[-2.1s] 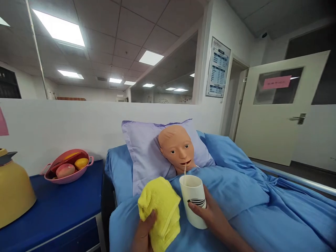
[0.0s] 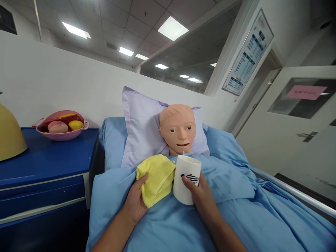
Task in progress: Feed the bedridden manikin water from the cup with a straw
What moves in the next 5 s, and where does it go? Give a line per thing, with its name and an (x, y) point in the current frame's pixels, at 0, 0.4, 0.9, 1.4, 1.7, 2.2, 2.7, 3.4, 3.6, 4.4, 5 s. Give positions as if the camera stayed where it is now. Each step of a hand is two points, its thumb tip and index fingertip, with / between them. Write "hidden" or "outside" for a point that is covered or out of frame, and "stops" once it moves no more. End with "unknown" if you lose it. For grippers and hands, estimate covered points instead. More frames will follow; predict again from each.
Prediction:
white cup with straw: (187, 180) (187, 181) (189, 180) (192, 177) (189, 180) (198, 179) (206, 177) (206, 178) (212, 176) (189, 185) (188, 183)
yellow towel: (156, 178) (156, 180) (157, 180) (157, 181) (157, 181) (159, 185) (190, 144) (193, 146) (183, 150) (157, 206) (155, 211)
left hand: (150, 174)/(160, 170) (150, 174)/(159, 170) (151, 175)/(158, 171) (151, 175)/(157, 172) (151, 176)/(158, 172) (151, 173)/(151, 169) (192, 156)/(202, 150) (198, 151)/(206, 143) (189, 161)/(196, 156) (149, 193)/(154, 192) (143, 200)/(150, 196)
right hand: (183, 174)/(184, 164) (182, 174)/(183, 165) (184, 173)/(186, 165) (191, 171)/(188, 164) (185, 174)/(185, 166) (194, 174)/(197, 165) (206, 171)/(206, 164) (207, 171)/(206, 164) (213, 170)/(211, 163) (185, 182)/(184, 170) (185, 174)/(183, 169)

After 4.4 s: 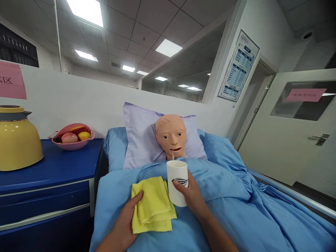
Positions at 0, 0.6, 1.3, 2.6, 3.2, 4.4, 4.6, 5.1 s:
white cup with straw: (178, 183) (178, 182) (177, 182) (182, 180) (180, 182) (196, 176) stops
yellow towel: (153, 204) (151, 209) (151, 210) (150, 212) (150, 212) (177, 156) (185, 152) (178, 158)
left hand: (145, 192)/(151, 193) (140, 198)/(147, 197) (139, 199)/(146, 199) (139, 198)/(145, 198) (139, 199)/(144, 197) (180, 165)/(185, 160) (185, 160)/(193, 157) (179, 166)/(186, 162)
right hand: (173, 180)/(175, 171) (174, 174)/(174, 171) (174, 172)/(173, 173) (177, 171)/(180, 169) (174, 177)/(176, 171) (193, 169)/(197, 166) stops

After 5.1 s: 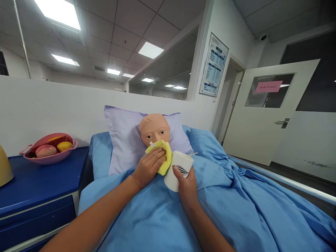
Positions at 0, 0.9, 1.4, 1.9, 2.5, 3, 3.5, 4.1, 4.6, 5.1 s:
white cup with straw: (178, 172) (164, 179) (165, 179) (165, 178) (165, 178) (165, 178) (176, 172) (175, 172) (167, 180) (79, 183)
yellow towel: (161, 155) (137, 206) (136, 208) (136, 208) (137, 208) (136, 209) (136, 165) (160, 156) (144, 156) (55, 169)
left hand: (162, 164)/(169, 158) (131, 196)/(136, 190) (129, 199)/(133, 192) (129, 199)/(133, 192) (128, 200)/(133, 192) (128, 200)/(133, 192) (133, 161)/(133, 157) (161, 165)/(165, 158) (143, 164)/(146, 162) (44, 168)/(52, 162)
right hand: (174, 166)/(179, 160) (159, 176)/(162, 167) (160, 173)/(162, 167) (160, 171)/(163, 167) (161, 170)/(163, 166) (161, 171)/(163, 167) (172, 167)/(176, 162) (172, 166)/(177, 160) (162, 178)/(170, 167) (70, 183)/(87, 169)

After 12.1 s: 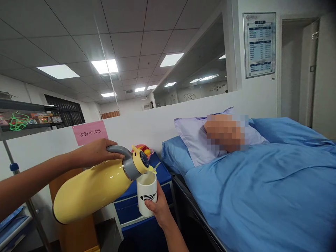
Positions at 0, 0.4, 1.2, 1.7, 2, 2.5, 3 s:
white cup with straw: (147, 195) (147, 197) (137, 202) (138, 203) (137, 205) (139, 203) (140, 201)
yellow thermos jug: (99, 185) (96, 185) (95, 173) (99, 172) (99, 173) (106, 171) (109, 168)
left hand: (125, 155)/(117, 158) (128, 154)/(120, 155) (117, 150)/(121, 154) (120, 152)/(123, 155) (121, 153)/(123, 157) (125, 153)/(128, 156) (127, 150)/(130, 153)
right hand: (147, 201)/(147, 177) (146, 203)/(148, 177) (132, 210)/(136, 187) (132, 208)/(136, 187) (131, 209)/(135, 187) (133, 208)/(138, 186) (134, 205)/(139, 185)

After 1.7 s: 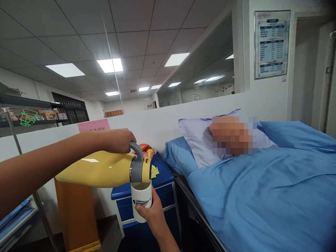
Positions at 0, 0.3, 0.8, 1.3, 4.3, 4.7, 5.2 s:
white cup with straw: (142, 201) (141, 203) (144, 201) (144, 199) (155, 196) (161, 197) (160, 199)
yellow towel: (154, 172) (154, 172) (154, 172) (154, 172) (154, 172) (154, 172) (142, 155)
yellow thermos jug: (105, 169) (105, 170) (112, 168) (115, 165) (124, 158) stops
left hand: (126, 150)/(129, 153) (127, 151)/(129, 154) (131, 151)/(134, 154) (133, 148)/(135, 151) unknown
right hand: (136, 205)/(140, 185) (135, 206)/(140, 185) (137, 205)/(142, 184) (138, 203)/(143, 183) (153, 196)/(155, 191) (160, 200)/(161, 191) (160, 202)/(160, 194)

